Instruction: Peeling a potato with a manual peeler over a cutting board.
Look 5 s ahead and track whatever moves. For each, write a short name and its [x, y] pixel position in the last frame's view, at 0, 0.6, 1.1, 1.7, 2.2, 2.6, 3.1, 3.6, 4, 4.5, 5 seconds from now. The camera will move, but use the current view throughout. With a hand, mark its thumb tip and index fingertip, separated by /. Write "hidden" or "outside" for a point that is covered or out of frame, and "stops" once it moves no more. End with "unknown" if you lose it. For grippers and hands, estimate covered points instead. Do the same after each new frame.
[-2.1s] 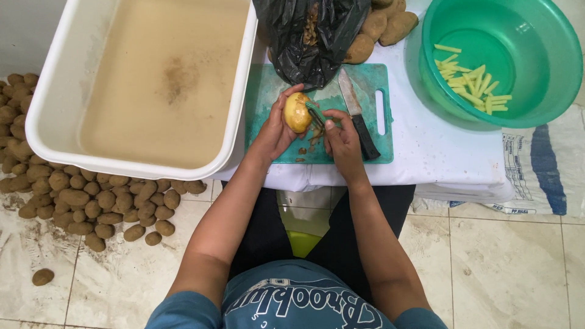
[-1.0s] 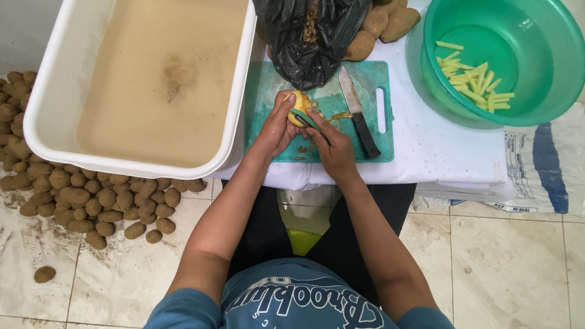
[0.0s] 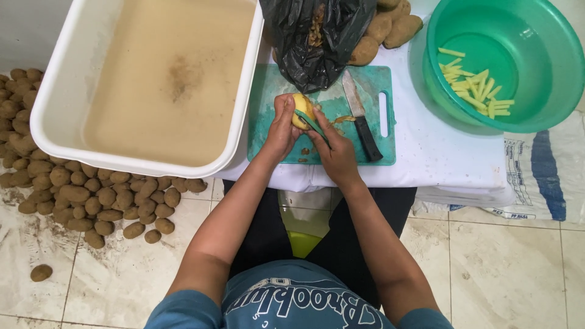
green vegetable peeler: [310, 123] [316, 120] [308, 125] [309, 124] [314, 121] [309, 125] [308, 125] [319, 117] [332, 116] [336, 114] [326, 118]
right hand: [312, 132]/[313, 109] [319, 128]/[319, 114] [312, 134]/[311, 112] [313, 131]/[309, 114] [319, 129]/[317, 114] [313, 134]/[316, 108] [314, 135]/[314, 113] [323, 127]/[322, 112] [321, 129]/[338, 104] [328, 121]/[342, 103] [332, 126]/[332, 117]

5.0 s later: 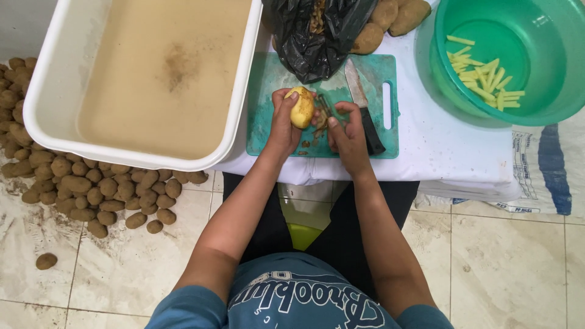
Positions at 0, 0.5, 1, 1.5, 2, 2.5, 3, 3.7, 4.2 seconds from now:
green vegetable peeler: [326, 110] [309, 115] [317, 110] [308, 115] [313, 112] [307, 116] [308, 115] [320, 107] [331, 103]
right hand: [333, 118]/[333, 109] [318, 123]/[321, 101] [322, 119]/[319, 100] [316, 122]/[315, 95] [322, 121]/[319, 97] [314, 122]/[310, 99] [318, 123]/[315, 102] [325, 118]/[325, 101] [340, 114]/[338, 94]

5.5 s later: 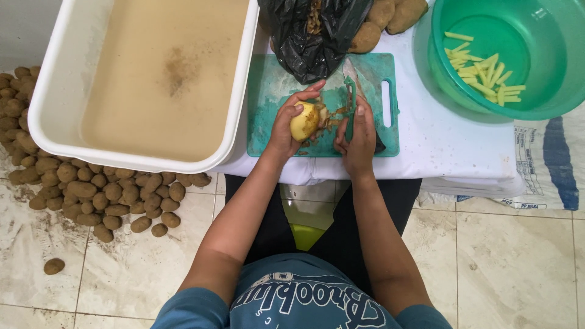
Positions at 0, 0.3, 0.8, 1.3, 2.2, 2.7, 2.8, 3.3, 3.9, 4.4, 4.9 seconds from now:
partly peeled yellow potato: [304, 121] [305, 110] [303, 102] [303, 103] [305, 104] [306, 109] [306, 109] [306, 108] [307, 109] [305, 115] [305, 117]
green vegetable peeler: [351, 98] [330, 110] [309, 117] [306, 117] [307, 115] [309, 120] [309, 121] [309, 120] [312, 113] [312, 118] [318, 111]
left hand: [303, 107]/[319, 94] [298, 96]/[303, 91] [287, 90]/[296, 88] [286, 91]/[300, 88] [290, 90]/[306, 95] [293, 94]/[304, 99] [294, 94]/[304, 98] [295, 92]/[305, 98] [295, 95]/[304, 100] [296, 99]/[303, 101] [298, 101]/[305, 103]
right hand: [363, 108]/[352, 94] [329, 118]/[330, 101] [321, 126]/[321, 107] [317, 125]/[317, 100] [317, 126]/[312, 109] [317, 125]/[318, 99] [316, 126]/[315, 101] [318, 124]/[316, 100] [321, 124]/[319, 104] [321, 126]/[321, 102] [325, 119]/[320, 100]

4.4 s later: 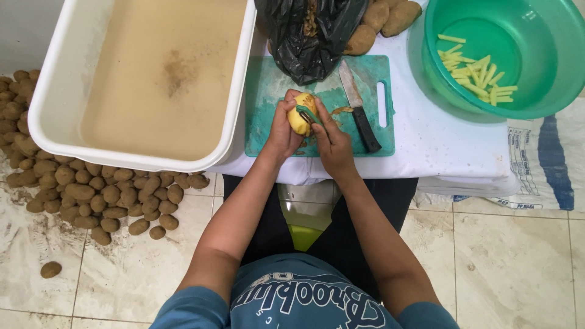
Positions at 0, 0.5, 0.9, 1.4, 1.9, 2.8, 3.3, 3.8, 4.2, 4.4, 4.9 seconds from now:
partly peeled yellow potato: [303, 113] [303, 115] [306, 113] [304, 111] [304, 115] [306, 118] [310, 120] [297, 107] [301, 106] [303, 99] [304, 102]
green vegetable peeler: [309, 116] [315, 109] [320, 106] [311, 112] [313, 109] [315, 111] [326, 104] [337, 101] [328, 106] stops
left hand: [294, 98]/[301, 100] [295, 99]/[302, 102] [303, 107]/[302, 102] [294, 91]/[310, 93] [299, 94]/[313, 97] [303, 98]/[315, 100] [306, 102]/[316, 102] [286, 89]/[303, 86] [287, 87]/[309, 84] [312, 107]/[304, 82] [294, 91]/[301, 83]
right hand: [318, 124]/[318, 100] [322, 117]/[317, 98] [326, 120]/[326, 99] [317, 124]/[320, 98] [322, 120]/[320, 101] [324, 121]/[320, 102] [330, 113]/[325, 102] [344, 109]/[341, 93] [322, 118]/[331, 98] [325, 118]/[334, 99] [326, 118]/[328, 101]

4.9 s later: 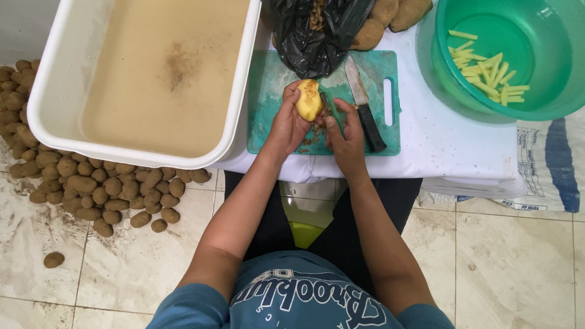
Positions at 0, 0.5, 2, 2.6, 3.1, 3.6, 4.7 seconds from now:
partly peeled yellow potato: [308, 101] [304, 100] [309, 102] [309, 104] [310, 107] [308, 109] [310, 113]
green vegetable peeler: [330, 106] [307, 116] [311, 109] [307, 116] [313, 109] [307, 117] [313, 114]
left hand: [298, 89]/[305, 81] [286, 88]/[299, 83] [292, 88]/[302, 93] [294, 89]/[306, 89] [297, 90]/[310, 90] [295, 94]/[312, 87] [300, 98]/[315, 92]
right hand: [330, 118]/[333, 100] [319, 123]/[321, 93] [322, 120]/[317, 101] [319, 125]/[317, 104] [324, 123]/[319, 105] [317, 126]/[321, 96] [323, 124]/[330, 97]

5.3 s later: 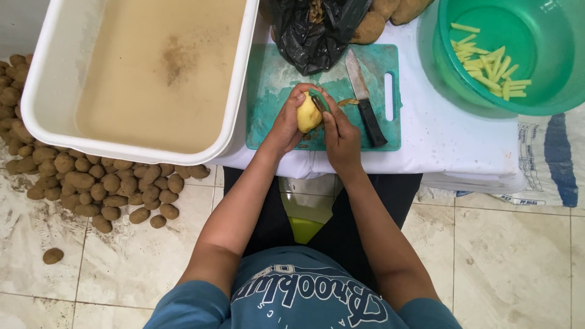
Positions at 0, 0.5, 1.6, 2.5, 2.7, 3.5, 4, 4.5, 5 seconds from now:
partly peeled yellow potato: [310, 112] [311, 114] [312, 110] [313, 123] [315, 123] [307, 119] [311, 119] [303, 103] [306, 96]
green vegetable peeler: [320, 102] [322, 103] [339, 97] [349, 103] [349, 104] [358, 96] [362, 103] [352, 95] [322, 101]
left hand: [302, 95]/[316, 91] [304, 97]/[318, 94] [302, 93]/[318, 90] [310, 111]/[333, 108] [312, 109]/[336, 101] [301, 103]/[323, 102] [307, 106]/[327, 98] [291, 87]/[307, 78] [295, 85]/[304, 67]
right hand: [329, 116]/[325, 95] [331, 117]/[327, 97] [347, 103]/[340, 88] [362, 100]/[350, 85] [361, 100]/[350, 85] [344, 112]/[353, 92] [364, 108]/[360, 92] [352, 108]/[351, 93] [331, 114]/[328, 101]

